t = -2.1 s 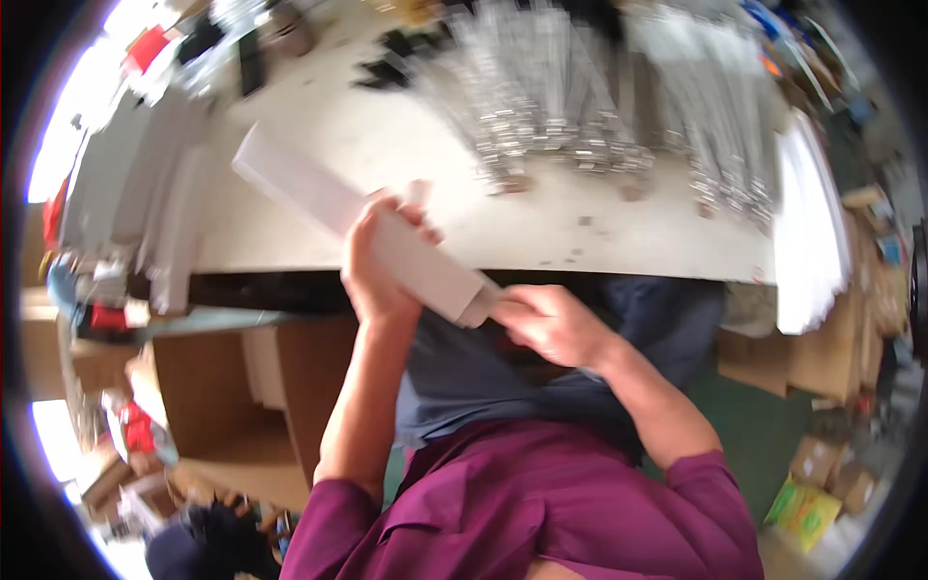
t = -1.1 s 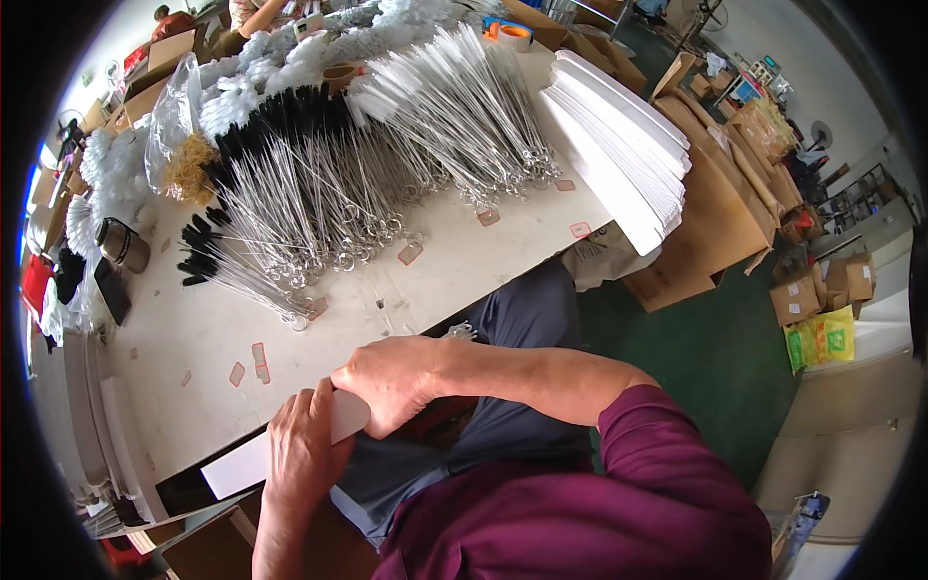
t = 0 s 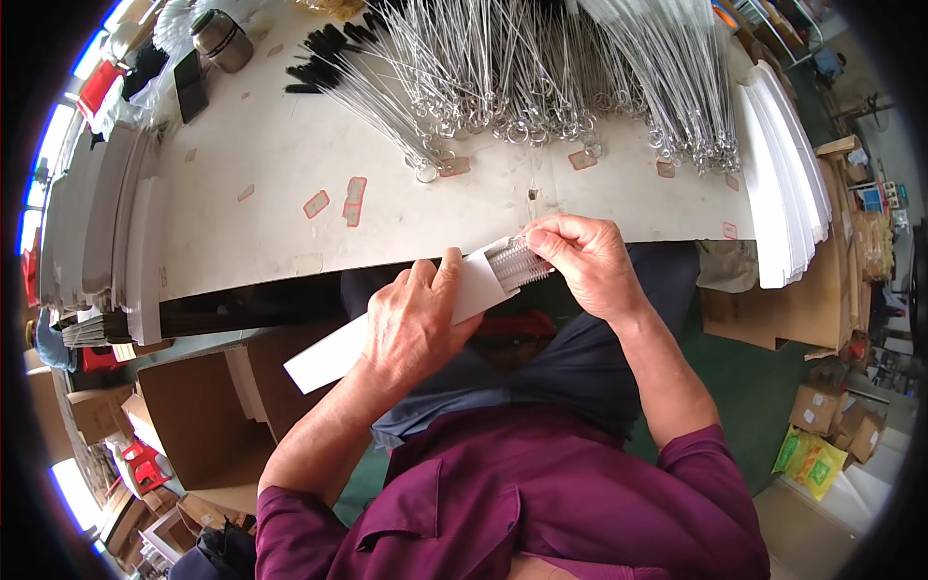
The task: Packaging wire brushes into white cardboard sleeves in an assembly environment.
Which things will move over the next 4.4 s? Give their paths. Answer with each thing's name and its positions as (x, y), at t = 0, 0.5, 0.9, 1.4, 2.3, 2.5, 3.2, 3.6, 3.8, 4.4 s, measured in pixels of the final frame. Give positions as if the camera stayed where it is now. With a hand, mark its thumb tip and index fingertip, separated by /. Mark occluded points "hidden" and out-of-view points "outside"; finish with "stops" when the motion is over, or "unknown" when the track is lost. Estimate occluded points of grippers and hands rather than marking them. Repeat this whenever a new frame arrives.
white cardboard sleeve: (402, 322) (400, 325) (411, 331) (408, 332) (410, 343) (430, 324) (455, 317) stops
bundle of wire brushes: (515, 264) (520, 282) (533, 289) (526, 290) hidden hidden hidden hidden hidden hidden
left hand: (474, 308)/(452, 252) (469, 317)/(461, 254) (478, 330)/(504, 267) (470, 320)/(507, 272) (484, 326)/(464, 273) (489, 324)/(465, 270) (483, 330)/(454, 274) (486, 329)/(464, 275) (485, 325)/(467, 287) (477, 320)/(447, 281)
right hand: (532, 234)/(520, 242) (531, 244)/(521, 256) (543, 240)/(536, 255) (533, 260)/(529, 265) (497, 300)/(496, 282) (509, 293)/(503, 274) (487, 292)/(486, 266) (489, 298)/(486, 274) (485, 301)/(482, 274) (470, 299)/(470, 296)

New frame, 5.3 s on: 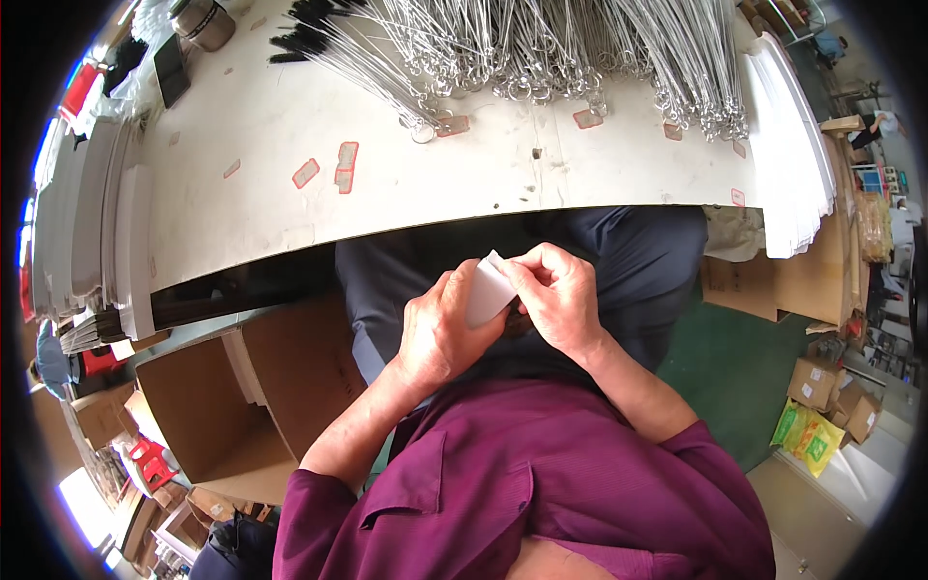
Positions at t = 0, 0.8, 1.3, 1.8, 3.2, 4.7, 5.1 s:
white cardboard sleeve: (476, 302) (466, 298) (193, 252) (138, 245) hidden hidden hidden
white cardboard sleeve: hidden hidden hidden hidden (768, 164) (476, 169) (467, 166)
left hand: (495, 309)/(476, 261) (489, 308)/(464, 258) (202, 259)/(191, 247) (153, 223)/(143, 213) (269, 161)/(266, 161) (475, 204)/(499, 127) (464, 190)/(478, 122)
right hand: (505, 263)/(511, 271) (499, 276)/(494, 241) (513, 174)/(511, 167) (506, 177)/(503, 177) (758, 219)/(777, 201) (554, 201)/(561, 161) (545, 184)/(571, 149)

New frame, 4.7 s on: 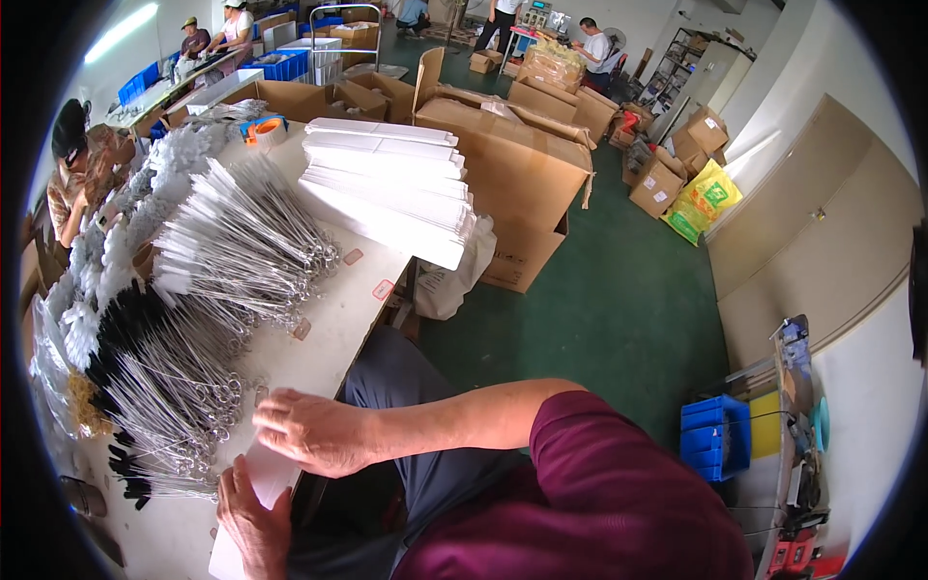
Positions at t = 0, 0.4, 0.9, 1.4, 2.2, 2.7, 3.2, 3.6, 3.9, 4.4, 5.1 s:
left hand: (288, 500)/(242, 457) (277, 497)/(235, 464) (274, 492)/(229, 467) (271, 501)/(226, 470) (276, 510)/(234, 479) (272, 509)/(235, 477) (277, 518)/(236, 490) (281, 525)/(238, 496) (262, 528)/(220, 499) (247, 511)/(214, 495) (283, 518)/(237, 505)
right hand: (299, 464)/(275, 445) (292, 455)/(279, 421) (282, 463)/(276, 439) (259, 458)/(278, 458) (260, 462)/(272, 471) (274, 489)/(243, 454) (286, 483)/(263, 459) (284, 499)/(255, 472) (277, 491)/(242, 457) (264, 487)/(230, 461) (291, 513)/(242, 481)

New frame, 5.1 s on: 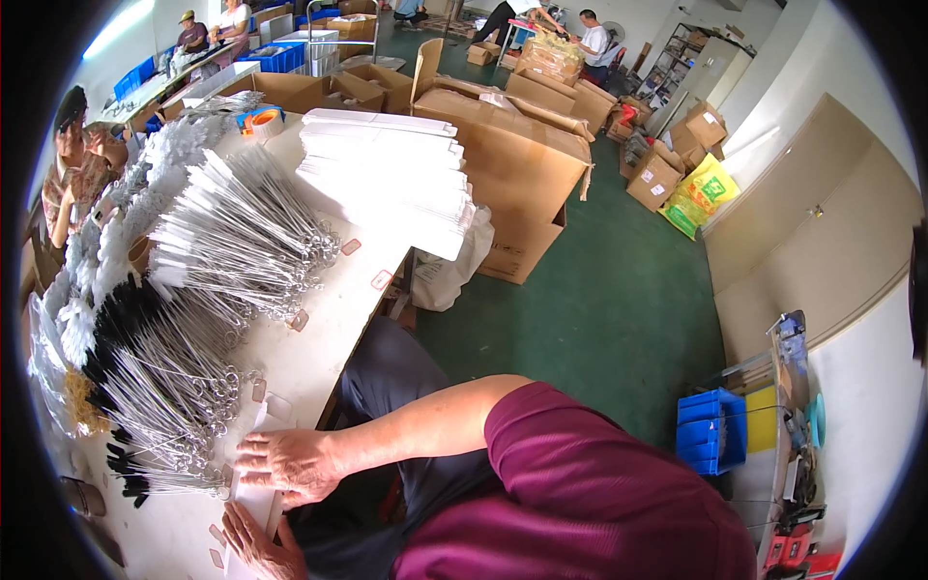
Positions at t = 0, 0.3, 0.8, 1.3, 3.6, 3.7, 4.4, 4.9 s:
white cardboard sleeve: (257, 496) (258, 493) (270, 475) (270, 521) (359, 565) (360, 566) (355, 537) (352, 539)
left hand: (281, 514)/(235, 501) (287, 518)/(234, 504) (266, 555)/(223, 545) (306, 507)/(249, 486) (354, 515)/(321, 514) (358, 515)/(321, 512) (373, 522)/(328, 518) (366, 524)/(324, 518)
right hand: (290, 509)/(239, 477) (280, 503)/(236, 488) (304, 458)/(265, 422) (314, 470)/(269, 444) (334, 518)/(317, 503) (335, 520)/(315, 504) (331, 508)/(337, 506) (340, 519)/(328, 510)

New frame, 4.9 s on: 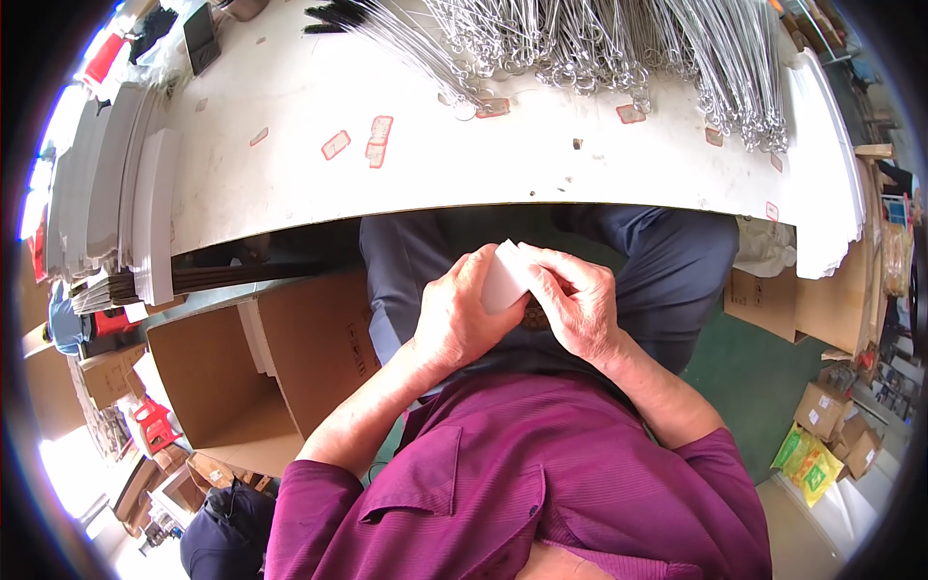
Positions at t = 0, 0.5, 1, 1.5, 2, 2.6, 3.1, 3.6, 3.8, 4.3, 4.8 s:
white cardboard sleeve: (493, 293) (489, 296) (468, 293) (236, 204) (228, 181) stops
small bunch of black-bristled wire brushes: hidden hidden hidden hidden (393, 53) (375, 56) (324, 60) (348, 55) (470, 49) (660, 73) (784, 140)
left hand: (517, 298)/(497, 247) (516, 301)/(494, 253) (490, 310)/(465, 250) (255, 130)/(218, 153) (421, 108)/(406, 123) (421, 106)/(418, 130) (315, 100)/(343, 102) (367, 213)/(395, 208) (439, 220)/(462, 222) (544, 225)/(565, 241) (639, 169)/(634, 183)
right hand: (523, 272)/(523, 251) (505, 291)/(511, 249) (516, 251)/(512, 226) (482, 146)/(489, 117) (469, 122)/(474, 117) (446, 121)/(438, 114) (428, 120)/(413, 71) (412, 159)/(383, 115) (456, 147)/(414, 128) (629, 108)/(589, 123) (766, 154)/(742, 139)

